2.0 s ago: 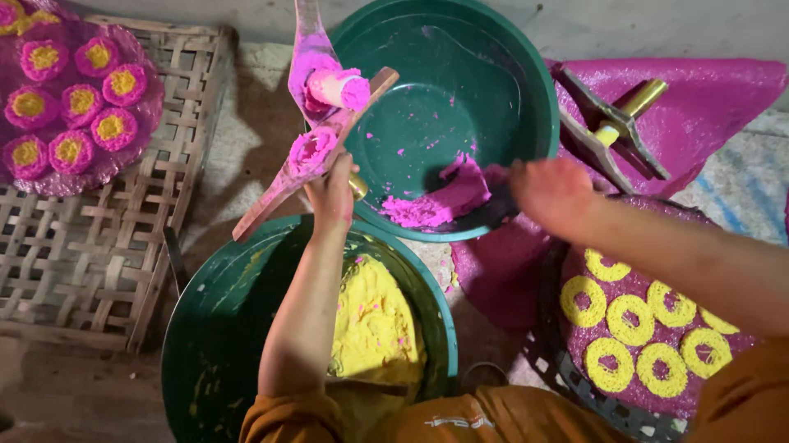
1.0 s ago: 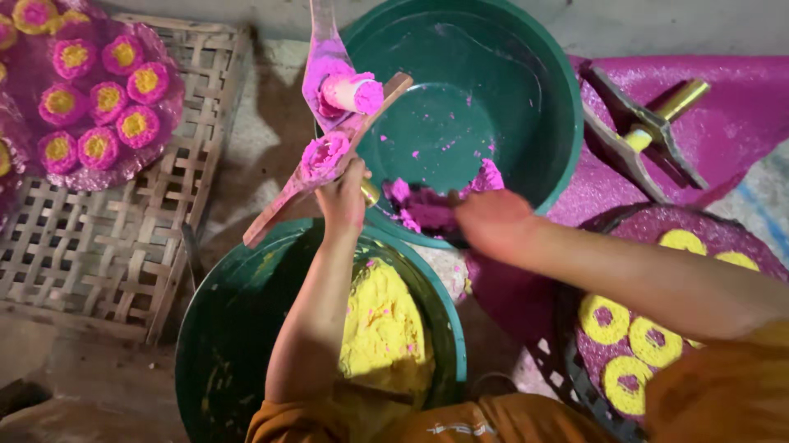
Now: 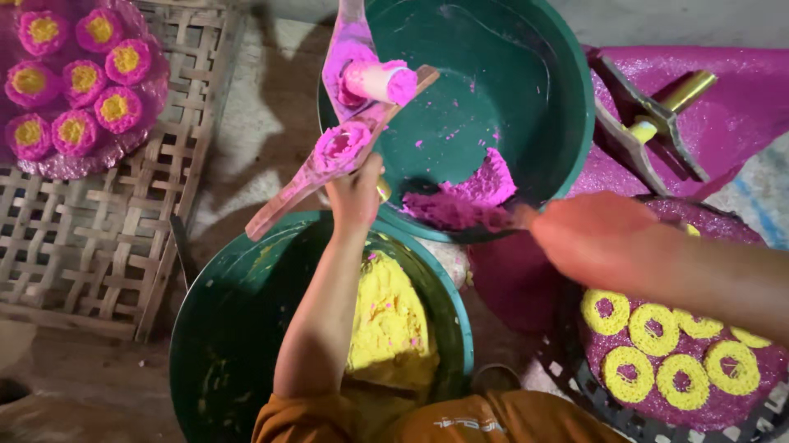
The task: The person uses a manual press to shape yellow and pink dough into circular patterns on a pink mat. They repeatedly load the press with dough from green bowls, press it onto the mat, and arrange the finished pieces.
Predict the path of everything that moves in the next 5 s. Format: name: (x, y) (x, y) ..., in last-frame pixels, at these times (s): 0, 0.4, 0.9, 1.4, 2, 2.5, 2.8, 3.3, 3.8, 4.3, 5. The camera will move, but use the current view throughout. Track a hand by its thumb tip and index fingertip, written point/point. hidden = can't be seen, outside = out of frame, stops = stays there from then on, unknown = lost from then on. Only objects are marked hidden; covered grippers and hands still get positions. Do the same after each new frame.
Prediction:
wooden press half with brass barrel, pink-stained: (341, 148) (336, 149) (338, 140) (323, 154) (423, 347) (348, 284) (312, 244) (307, 256) (334, 270) (302, 209) (398, 341)
wooden press plunger, pink-stained: (353, 74) (349, 75) (349, 65) (311, 63) (503, 286) (377, 194) (315, 148) (304, 156) (303, 152) (308, 124) (460, 276)
wooden spatula with pink dough: (508, 218) (489, 221) (494, 211) (577, 187) (593, 376) (452, 330) (438, 294) (421, 282) (464, 253) (457, 275) (554, 390)
left hand: (373, 155)/(374, 147) (371, 157)/(370, 149) (371, 155)/(372, 153) (358, 156)/(352, 151) (465, 345)/(463, 291) (384, 286)/(364, 247) (353, 253)/(335, 229) (341, 256)/(321, 229) (377, 259)/(357, 230) (347, 224)/(334, 181) (427, 332)/(424, 279)
right hand: (545, 231)/(548, 232) (532, 243)/(516, 227) (522, 232)/(511, 221) (634, 223)/(604, 177) (527, 390)/(505, 363) (467, 349)/(454, 351) (479, 337)/(468, 300) (468, 326)/(457, 277) (500, 288)/(487, 249) (481, 302)/(471, 264) (499, 402)/(482, 377)

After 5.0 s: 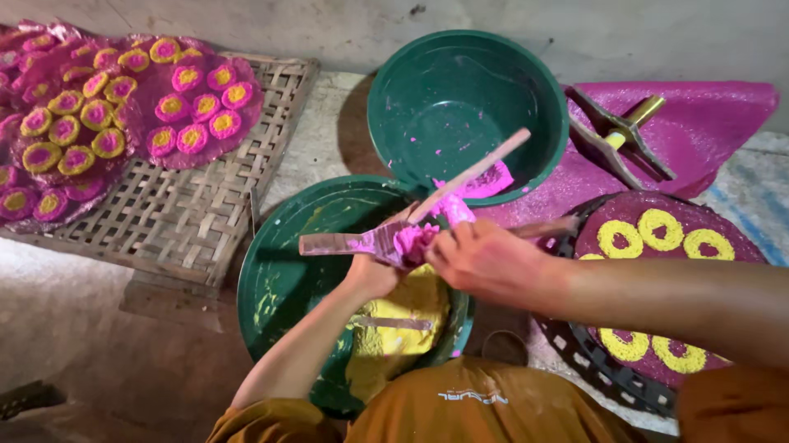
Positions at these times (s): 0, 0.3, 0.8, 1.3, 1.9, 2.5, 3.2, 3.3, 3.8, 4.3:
wooden press half with brass barrel, pink-stained: (402, 242) (393, 226) (387, 235) (351, 205) (351, 188) (318, 199) (338, 185) (348, 182) (312, 155) (481, 257)
wooden press plunger, pink-stained: (446, 193) (438, 167) (432, 170) (361, 131) (345, 113) (371, 136) (359, 92) (369, 87) (308, 78) (586, 216)
wooden spatula with pink dough: (499, 236) (502, 205) (500, 222) (407, 191) (410, 228) (499, 167) (465, 154) (460, 156) (459, 153) (518, 156)
left hand: (423, 237)/(421, 196) (415, 238)/(415, 204) (413, 239)/(395, 192) (374, 200)/(349, 171) (359, 174)/(317, 139) (348, 222)/(350, 209) (372, 210)/(376, 193) (388, 200)/(387, 187) (350, 169)/(345, 153) (485, 300)/(511, 281)
right hand: (462, 247)/(451, 230) (470, 233)/(461, 221) (470, 240)/(467, 235) (440, 226)/(419, 183) (428, 248)/(417, 218) (528, 192)/(515, 151) (484, 171)/(471, 138) (478, 173)/(469, 143) (484, 173)/(471, 144) (556, 236)/(561, 183)

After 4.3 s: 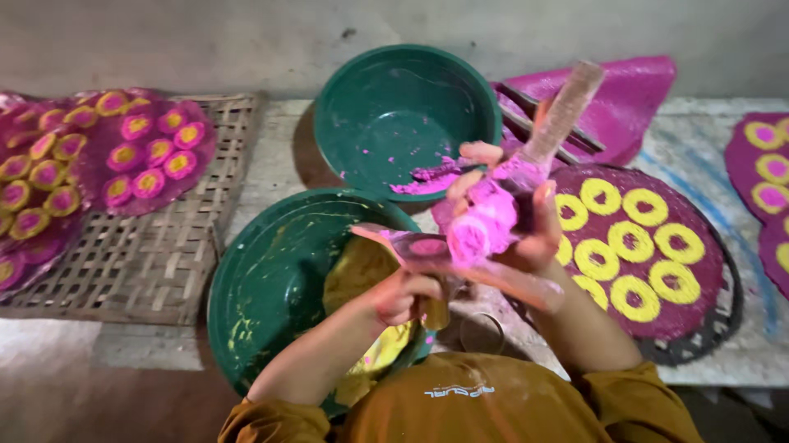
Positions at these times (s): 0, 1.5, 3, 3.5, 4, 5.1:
wooden press half with brass barrel, pink-stained: (432, 253) (672, 287) (655, 247) (724, 269) (694, 222) (595, 266)
wooden press plunger, pink-stained: (508, 197) (721, 261) (691, 233) outside (782, 231) (620, 255)
round black tray with pink mat and dough rings: (612, 255) (612, 255) (612, 255) (599, 265) (580, 265) (620, 253)
left hand: (441, 294)/(463, 272) (593, 218)/(607, 200) (582, 171)/(601, 171) (559, 337)/(519, 295) (494, 242)/(495, 214) (520, 211)/(540, 213)
right hand: (485, 220)/(482, 170) (765, 279)/(716, 318) (728, 253)/(697, 280) outside/(748, 313) outside/(730, 261) (657, 270)/(648, 291)

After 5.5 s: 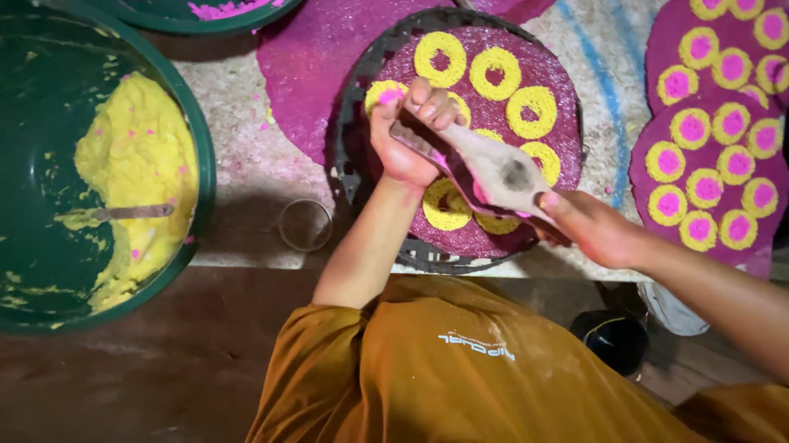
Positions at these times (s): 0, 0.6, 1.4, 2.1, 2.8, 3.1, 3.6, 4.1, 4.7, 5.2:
wooden press half with brass barrel, pink-stained: (469, 188) (475, 198) (538, 182) (492, 143) (561, 150) (567, 149) (553, 97) (523, 77) (509, 75) (462, 51)
wooden press plunger, pink-stained: (508, 175) (519, 192) (570, 181) (525, 133) (593, 144) (597, 145) (585, 86) (551, 72) (533, 60) (483, 38)
left hand: (390, 99)/(414, 105) (403, 98)/(429, 109) (483, 82)/(502, 101) (424, 38)/(443, 57) (511, 44)/(522, 61) (515, 45)/(527, 63) outside outside outside outside
right hand: (546, 197)/(539, 236) (546, 209)/(519, 241) (600, 206)/(581, 224) (552, 155)/(541, 182) (617, 172)/(605, 191) (620, 169)/(606, 194) (614, 113)/(601, 140) (576, 93)/(567, 123) (560, 83)/(553, 104) (516, 62)/(507, 81)

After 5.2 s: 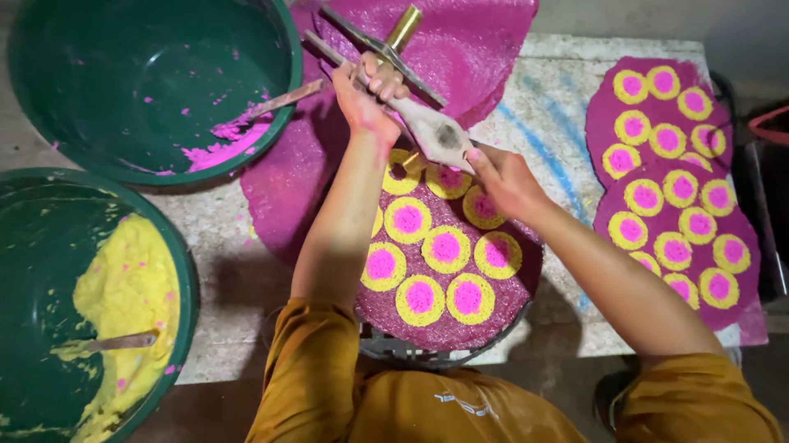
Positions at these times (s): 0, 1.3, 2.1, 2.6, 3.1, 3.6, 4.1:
wooden press half with brass barrel, pink-stained: (427, 148) (448, 133) outside outside (26, 149) (54, 144) (51, 135)
wooden press plunger, pink-stained: (443, 137) (471, 124) outside (207, 307) (4, 53) (22, 53) (19, 49)
wooden spatula with pink dough: (276, 103) (276, 103) (276, 103) (276, 103) (246, 138) (276, 140) (232, 171)
left hand: (349, 60)/(367, 79) (399, 162)/(383, 128) outside (58, 402)/(94, 362) (70, 144)/(70, 134) (90, 138)/(92, 133) (91, 134)/(94, 132)
right hand: (474, 153)/(471, 166) (494, 148)/(481, 162) outside (133, 262)/(131, 265) (255, 136)/(249, 123) (289, 149)/(295, 152) (240, 182)/(245, 181)

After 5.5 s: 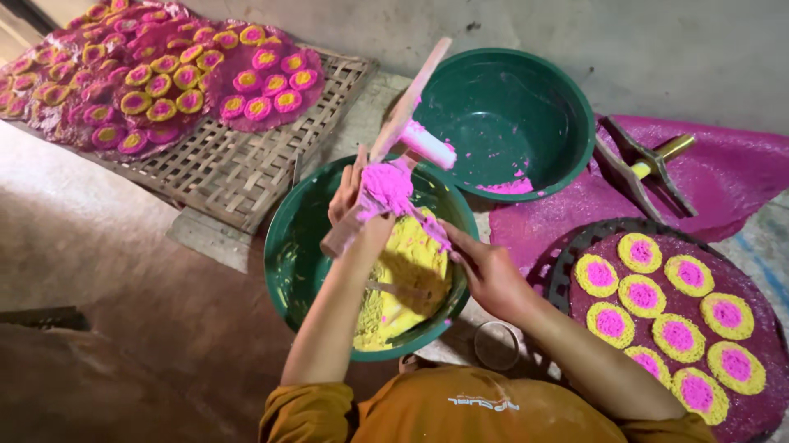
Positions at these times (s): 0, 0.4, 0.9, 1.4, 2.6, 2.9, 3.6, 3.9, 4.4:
wooden press half with brass barrel, pink-stained: (380, 193) (395, 194) (406, 219) (400, 225) (348, 137) (412, 184) (621, 345) (661, 312) (714, 245)
wooden press plunger, pink-stained: (398, 126) (391, 108) (447, 164) (447, 174) (369, 78) (476, 124) (683, 382) (741, 336) (780, 236)
wooden spatula with pink dough: (438, 234) (451, 220) (513, 204) (519, 220) (499, 174) (524, 190) (546, 183) stops
left hand: (395, 193)/(372, 154) (401, 181)/(380, 151) (419, 224)/(417, 197) (419, 231)/(415, 197) (372, 146)/(369, 135) (425, 218)/(438, 199) (663, 357)/(679, 361) (692, 348)/(697, 321) (698, 145)/(725, 144)
right hand: (452, 253)/(442, 221) (463, 238)/(454, 208) (464, 229)/(461, 219) (465, 236)/(462, 225) (529, 200)/(515, 170) (517, 179)/(517, 160) (678, 398)/(674, 363) (784, 367)/(734, 307) outside/(739, 308)

